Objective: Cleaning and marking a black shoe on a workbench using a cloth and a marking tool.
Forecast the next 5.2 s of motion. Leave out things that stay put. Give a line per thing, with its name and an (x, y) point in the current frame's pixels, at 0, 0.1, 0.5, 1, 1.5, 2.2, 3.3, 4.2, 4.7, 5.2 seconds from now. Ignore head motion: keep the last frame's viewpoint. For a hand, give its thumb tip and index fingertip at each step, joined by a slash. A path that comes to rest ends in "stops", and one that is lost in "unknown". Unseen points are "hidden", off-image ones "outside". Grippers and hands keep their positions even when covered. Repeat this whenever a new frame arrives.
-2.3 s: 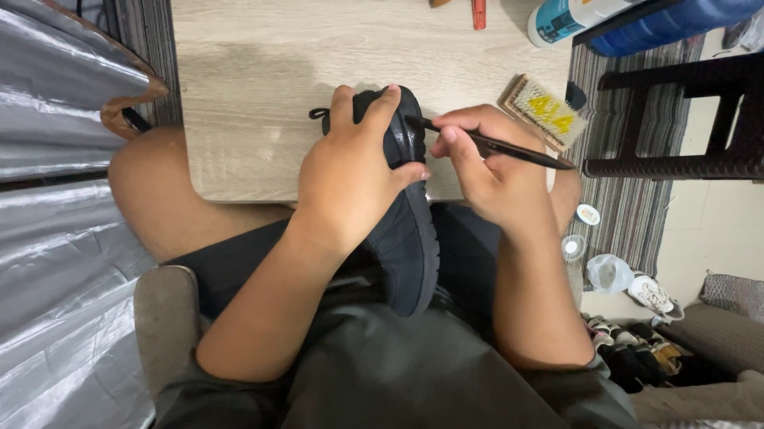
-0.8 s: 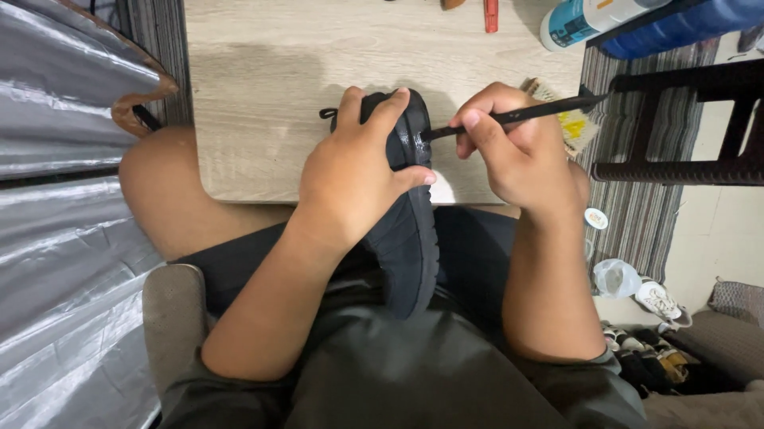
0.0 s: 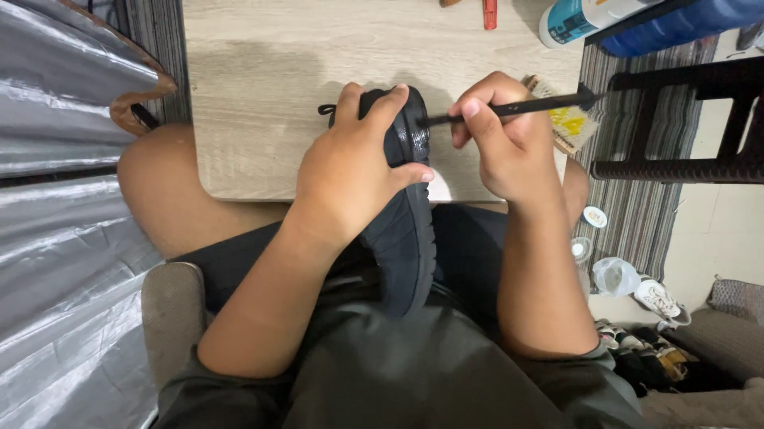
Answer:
black shoe: (399, 212) (400, 212) (400, 212) (401, 213) (400, 213) (399, 211) (336, 190) (339, 209) (348, 195) (342, 203)
black marking tool: (511, 110) (510, 106) (509, 107) (502, 96) (509, 89) (503, 86) (466, 140) stops
orange cloth: (450, 2) (450, 2) (450, 2) (450, 2) (450, 2) (450, 2) (450, 2) (351, 107) (349, 61) (358, 49)
left hand: (430, 175)/(400, 89) (430, 175)/(400, 89) (430, 174)/(400, 90) (429, 174)/(399, 90) (428, 175)/(399, 89) (427, 175)/(398, 89) (305, 89)/(290, 66) (310, 82)/(320, 69) (310, 85)/(322, 79) (316, 102)/(323, 68)
right hand: (466, 99)/(456, 117) (467, 97)/(456, 114) (466, 95)/(456, 118) (461, 87)/(453, 111) (466, 81)/(458, 107) (458, 79)/(451, 107) (467, 52)/(452, 12) (346, 140)/(360, 109) (336, 72)/(338, 48) (376, 43)/(369, 67)

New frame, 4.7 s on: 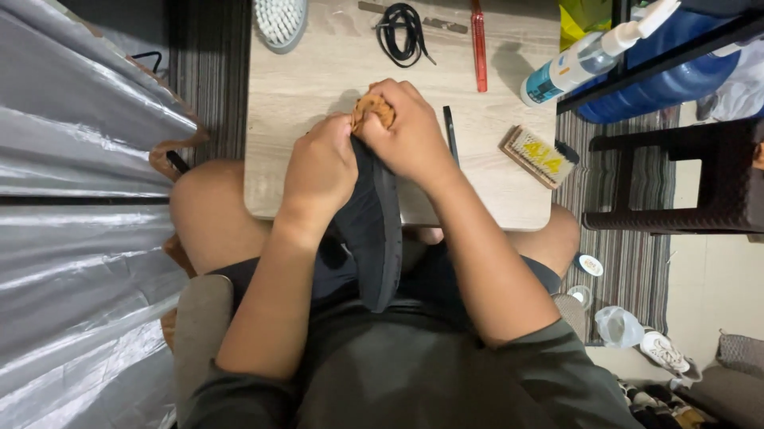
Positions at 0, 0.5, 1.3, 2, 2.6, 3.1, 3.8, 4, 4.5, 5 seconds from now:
black shoe: (368, 216) (365, 218) (425, 232) (423, 272) (418, 290) (408, 280) (426, 278) (432, 276) (417, 283) (401, 286)
orange cloth: (374, 111) (382, 102) (497, 160) (486, 178) (470, 249) (436, 297) (482, 178) (481, 194) (478, 200) (519, 220)
left hand: (344, 126)/(351, 124) (350, 137)/(356, 114) (408, 201)/(421, 169) (408, 248)/(425, 222) (404, 263)/(407, 250) (388, 246)/(384, 233) (389, 260)/(379, 259) (396, 261)/(384, 259) (427, 252)/(340, 183) (420, 248)/(375, 189)
right hand: (364, 118)/(367, 101) (395, 98)/(390, 115) (489, 192)/(494, 131) (501, 192)/(462, 158) (445, 279)/(465, 237) (414, 319)/(429, 284) (484, 172)/(465, 176) (519, 226)/(438, 181) (469, 260)/(449, 179) (518, 247)/(498, 195)

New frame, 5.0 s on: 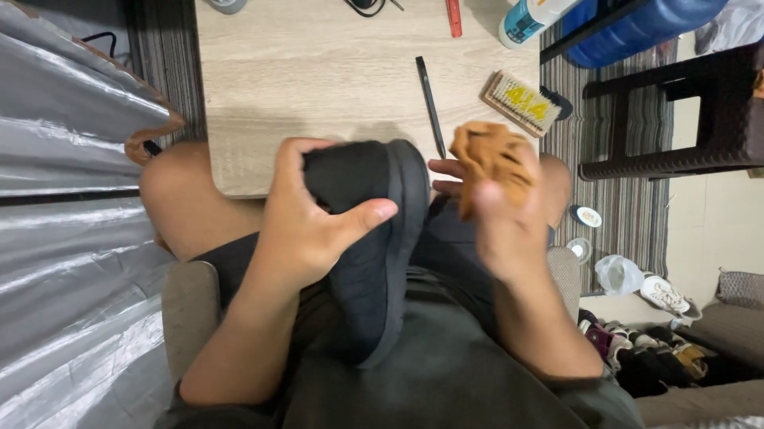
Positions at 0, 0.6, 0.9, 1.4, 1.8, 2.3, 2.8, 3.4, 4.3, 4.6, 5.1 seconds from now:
black shoe: (372, 248) (372, 252) (370, 251) (366, 260) (373, 270) (371, 266) (371, 263) (367, 271) (358, 273) (374, 274) (366, 261)
orange cloth: (492, 164) (435, 198) (431, 200) (459, 188) (434, 221) (476, 199) (434, 211) (437, 255) (398, 267) (421, 245) (404, 265)
left hand: (388, 206)/(335, 148) (398, 221)/(330, 169) (393, 208)/(359, 140) (392, 224)/(378, 145) (408, 234)/(384, 154) (377, 218)/(373, 144) (379, 219)/(371, 144) (362, 217)/(381, 147) (354, 212)/(372, 159) (377, 217)/(384, 163) (362, 198)/(364, 153)
right hand: (489, 193)/(470, 141) (412, 204)/(410, 128) (417, 195)/(406, 152) (454, 189)/(450, 128) (404, 220)/(406, 154) (476, 183)/(451, 135) (436, 189)/(417, 136) (420, 245)/(410, 195) (408, 282)/(408, 245) (428, 259)/(426, 221) (395, 284)/(411, 241)

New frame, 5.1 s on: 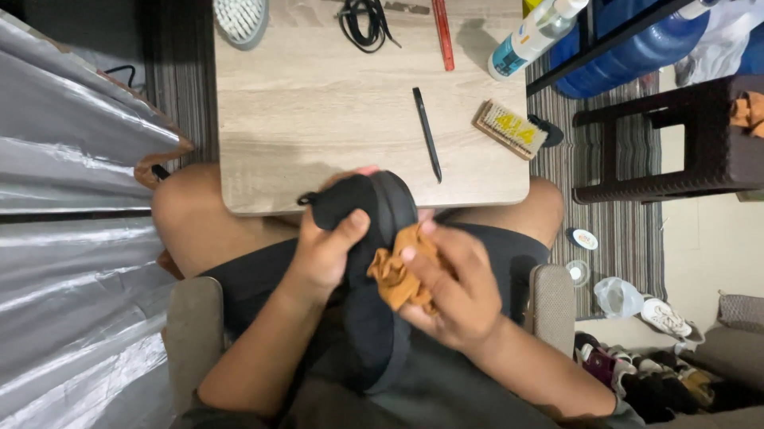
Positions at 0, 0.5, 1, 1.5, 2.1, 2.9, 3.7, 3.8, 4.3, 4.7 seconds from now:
black shoe: (368, 272) (366, 272) (371, 282) (366, 268) (363, 271) (353, 265) (360, 282) (360, 285) (372, 279) (370, 280)
black marking tool: (427, 135) (427, 135) (427, 135) (427, 135) (427, 135) (427, 135) (506, 181) (524, 200) (542, 247) (529, 239)
orange cloth: (403, 271) (476, 247) (449, 236) (438, 295) (415, 283) (394, 142) stops
left hand: (365, 213)/(367, 172) (363, 223)/(364, 162) (370, 245)/(379, 184) (358, 231)/(367, 174) (354, 230)/(369, 176) (328, 234)/(360, 174) (355, 272)/(369, 185) (359, 262)/(368, 181) (374, 247)/(372, 170) (373, 247)/(366, 179)
right hand: (396, 294)/(410, 252) (478, 248)/(478, 234) (462, 235)/(450, 202) (441, 293)/(428, 274) (407, 295)/(413, 267) (419, 143)/(438, 122) (514, 203)/(501, 158) (525, 223)/(526, 185) (542, 254)/(542, 207) (494, 232)/(482, 211)

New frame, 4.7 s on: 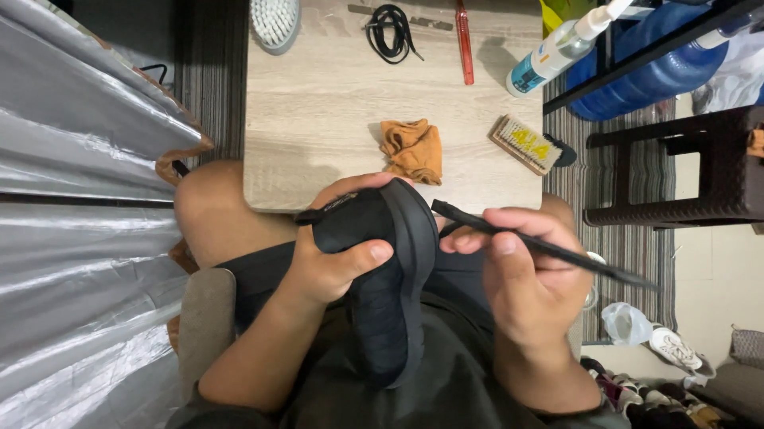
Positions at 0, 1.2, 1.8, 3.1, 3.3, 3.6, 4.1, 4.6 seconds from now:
black shoe: (384, 276) (388, 281) (379, 274) (398, 279) (400, 275) (399, 269) (399, 279) (399, 276)
black marking tool: (540, 245) (583, 225) (530, 320) (567, 314) (569, 320) (568, 320) (587, 301) (573, 315)
left hand: (389, 245)/(387, 181) (400, 255)/(398, 192) (372, 235)/(379, 179) (401, 249)/(406, 189) (400, 244)/(403, 186) (390, 242)/(397, 184) (399, 248)/(406, 189) (398, 243)/(402, 186)
right hand: (505, 237)/(495, 218) (487, 223)/(475, 226) (463, 290)/(453, 291) (494, 276)/(482, 269) (495, 285)/(478, 288) (483, 291)/(473, 287) (501, 270)/(485, 261) (491, 283)/(480, 280)

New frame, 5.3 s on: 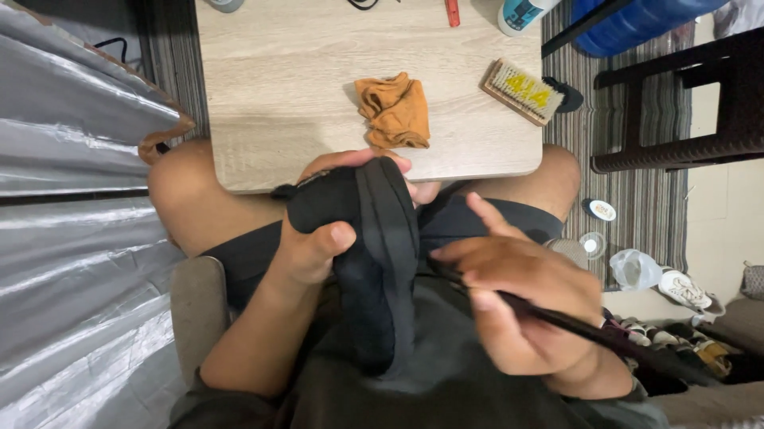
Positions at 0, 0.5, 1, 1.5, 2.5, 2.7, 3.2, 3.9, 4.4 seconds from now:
black shoe: (370, 257) (375, 260) (371, 258) (375, 277) (378, 257) (378, 258) (373, 261) (379, 261) (381, 262)
black marking tool: (567, 323) (570, 290) (580, 294) (599, 256) (554, 319) (561, 313) (471, 260) (479, 220) (475, 218)
left hand: (347, 224)/(366, 155) (359, 220)/(386, 154) (355, 225)/(377, 155) (392, 257)/(401, 177) (373, 220)/(383, 156) (367, 214)/(382, 153) (346, 207)/(377, 149) (385, 213)/(386, 152) (385, 210)/(386, 151)
right hand: (481, 287)/(467, 284) (500, 264)/(501, 258) (486, 252)/(471, 244) (510, 223)/(488, 223) (475, 274)/(459, 269) (471, 267)/(459, 269) (432, 243)/(427, 198) (444, 206)/(436, 186) (424, 221)/(431, 173)

